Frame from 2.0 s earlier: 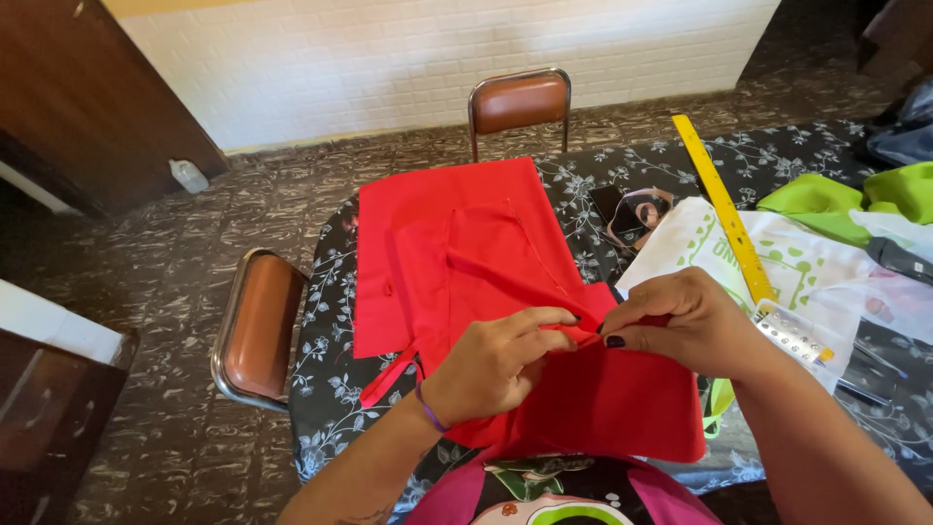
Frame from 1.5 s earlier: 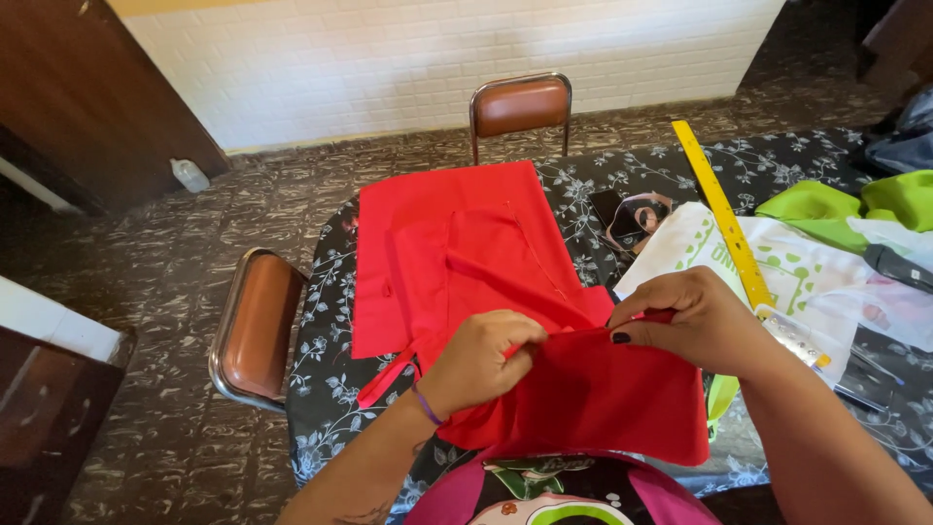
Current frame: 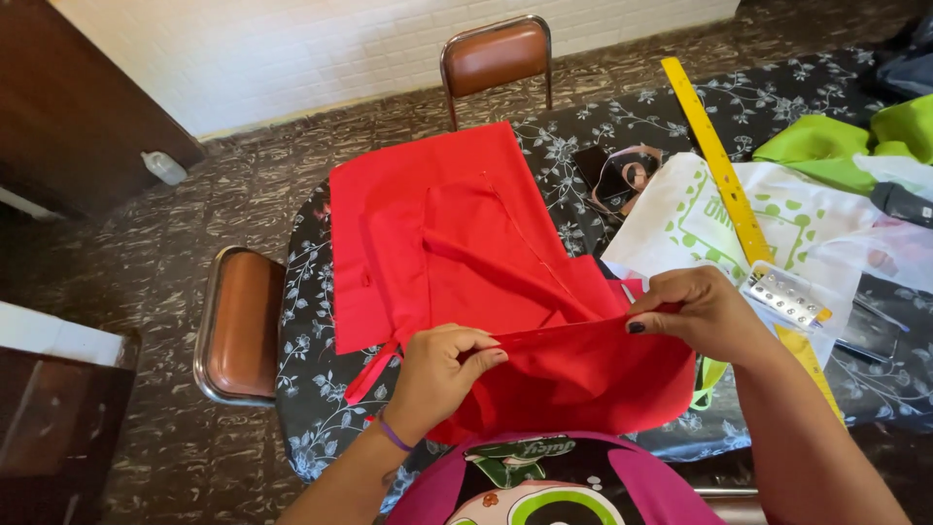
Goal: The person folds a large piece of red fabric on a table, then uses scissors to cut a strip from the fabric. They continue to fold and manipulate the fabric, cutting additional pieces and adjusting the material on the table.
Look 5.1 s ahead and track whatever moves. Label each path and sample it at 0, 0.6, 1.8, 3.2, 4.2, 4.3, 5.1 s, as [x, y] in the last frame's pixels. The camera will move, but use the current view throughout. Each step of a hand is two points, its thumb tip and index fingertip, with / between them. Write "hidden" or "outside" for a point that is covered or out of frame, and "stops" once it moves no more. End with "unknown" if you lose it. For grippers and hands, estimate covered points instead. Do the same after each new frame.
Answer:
large pinned red fabric piece: [518, 318] [529, 296] [531, 266] [470, 297] [469, 297] [470, 295] [470, 311]
left hand: [506, 355]/[504, 352] [534, 340]/[513, 328] [540, 320]/[525, 322] [529, 345]/[515, 354] [530, 343]/[534, 334] [532, 341]/[527, 331] [501, 384]/[522, 398]
right hand: [629, 325]/[629, 324] [649, 327]/[647, 329] [695, 287]/[696, 293] [562, 357]/[560, 364] [565, 331]/[558, 333] [567, 333]/[557, 330] [559, 406]/[537, 402]

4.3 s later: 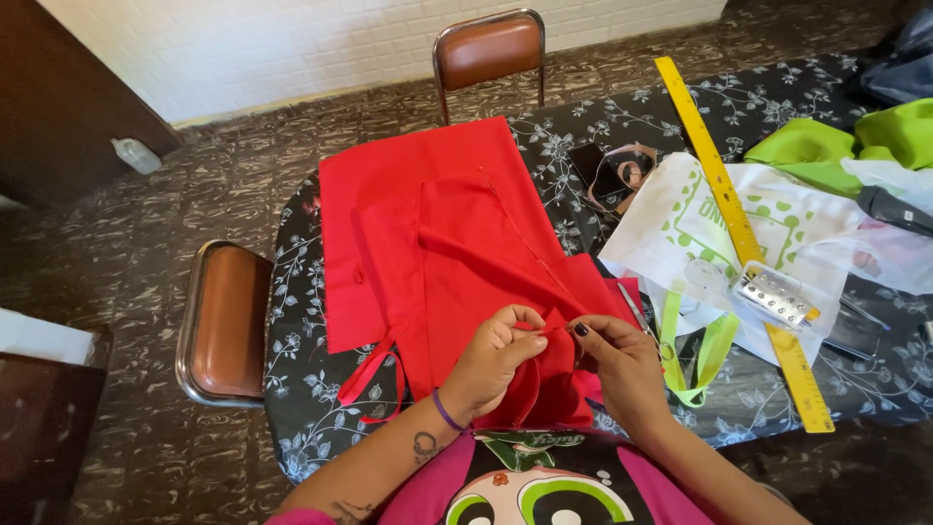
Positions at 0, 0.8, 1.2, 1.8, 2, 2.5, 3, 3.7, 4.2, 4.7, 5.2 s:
large pinned red fabric piece: [481, 292] [485, 308] [465, 342] [465, 317] [470, 316] [469, 318] [464, 315] [464, 362] outside [520, 446] [501, 404]
left hand: [545, 339]/[540, 328] [523, 383]/[545, 397] [400, 346]/[434, 349] [380, 359]/[364, 350] [382, 383]/[363, 379] [413, 388]/[402, 392] [360, 370]/[355, 377] [292, 491]/[286, 500] outside outside [393, 444]/[401, 441]
right hand: [580, 330]/[569, 327] [572, 404]/[550, 400] [604, 390]/[595, 372] [581, 341]/[607, 322] [583, 371]/[611, 373] [599, 370]/[610, 371] [625, 369]/[624, 378] [688, 435]/[684, 402] outside outside [625, 425]/[623, 419]

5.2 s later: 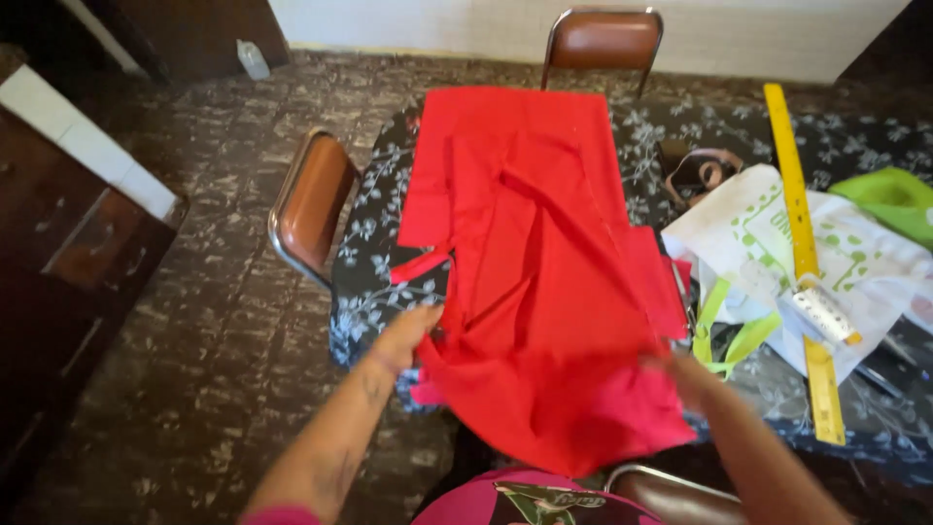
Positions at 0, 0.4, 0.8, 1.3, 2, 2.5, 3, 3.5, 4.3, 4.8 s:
large pinned red fabric piece: [547, 306] outside [526, 179] [513, 229] [517, 231] [521, 234] [520, 231] [516, 217] [524, 226] [536, 220]
left hand: [452, 302]/[456, 306] outside [390, 183]/[392, 178] [388, 257]/[387, 265] [478, 272]/[478, 260] [418, 258]/[407, 254] [410, 254]/[405, 255] [447, 283]/[436, 246] [553, 293]/[565, 265] [617, 318]/[636, 288]
right hand: [649, 358]/[646, 357] outside [671, 208]/[666, 203] [635, 297]/[641, 302] [609, 286]/[612, 267] [617, 291]/[611, 291] [625, 290]/[621, 290] [592, 312]/[617, 288] [631, 356]/[638, 358] [634, 359]/[644, 343]

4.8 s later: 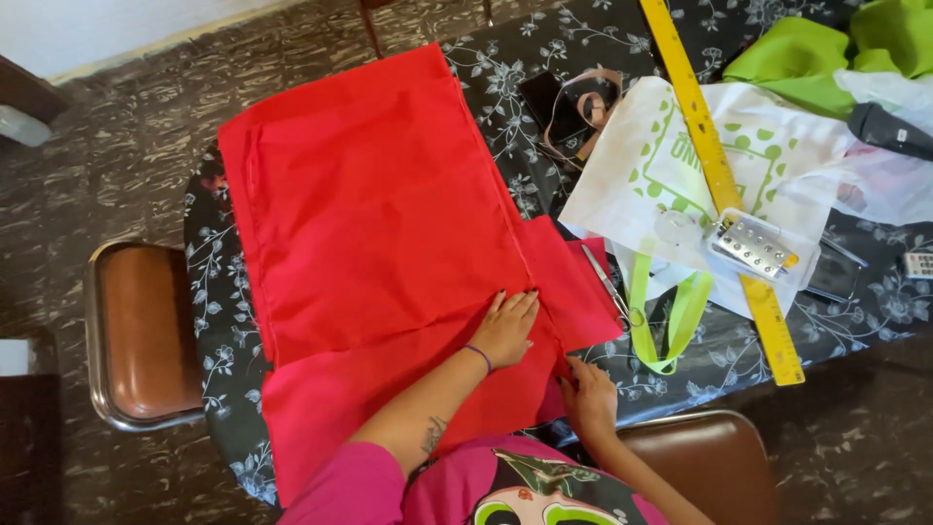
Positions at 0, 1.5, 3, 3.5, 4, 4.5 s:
large pinned red fabric piece: [397, 270] [394, 270] [404, 258] [406, 257] [401, 264] [396, 292]
left hand: [531, 343]/[538, 300] [535, 299]/[536, 304] [546, 284]/[546, 285] [538, 276]/[543, 260] [510, 388]/[520, 358] [374, 391]/[350, 370]
right hand: [564, 379]/[569, 355] [573, 383]/[563, 359] [589, 390]/[585, 393] [581, 388]/[588, 400] [612, 340]/[615, 318] [562, 374]/[577, 361]

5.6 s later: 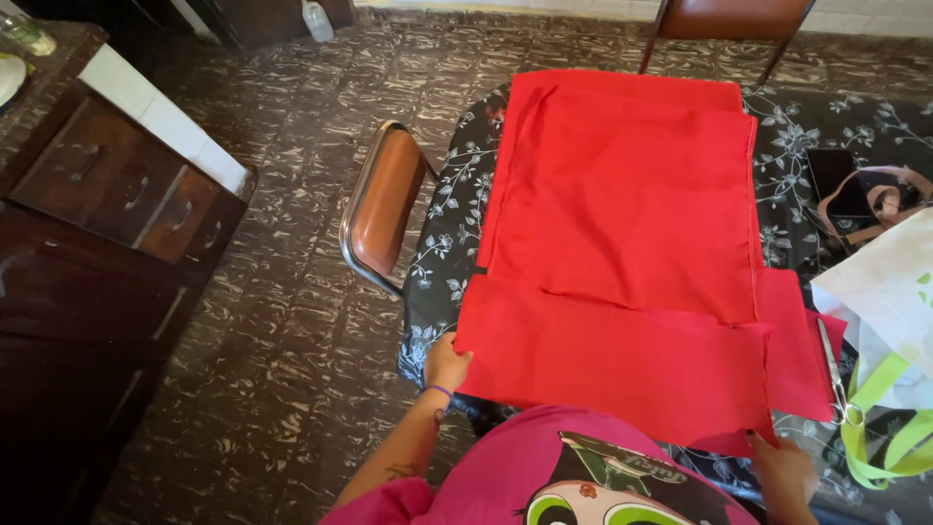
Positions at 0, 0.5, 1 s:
large pinned red fabric piece: [620, 262] [618, 268] [594, 272]
left hand: [469, 352]/[461, 337] [464, 355]/[449, 352] [457, 360]/[446, 364]
right hand: [752, 426]/[762, 446] [780, 437]/[784, 448] [838, 411]/[834, 386]

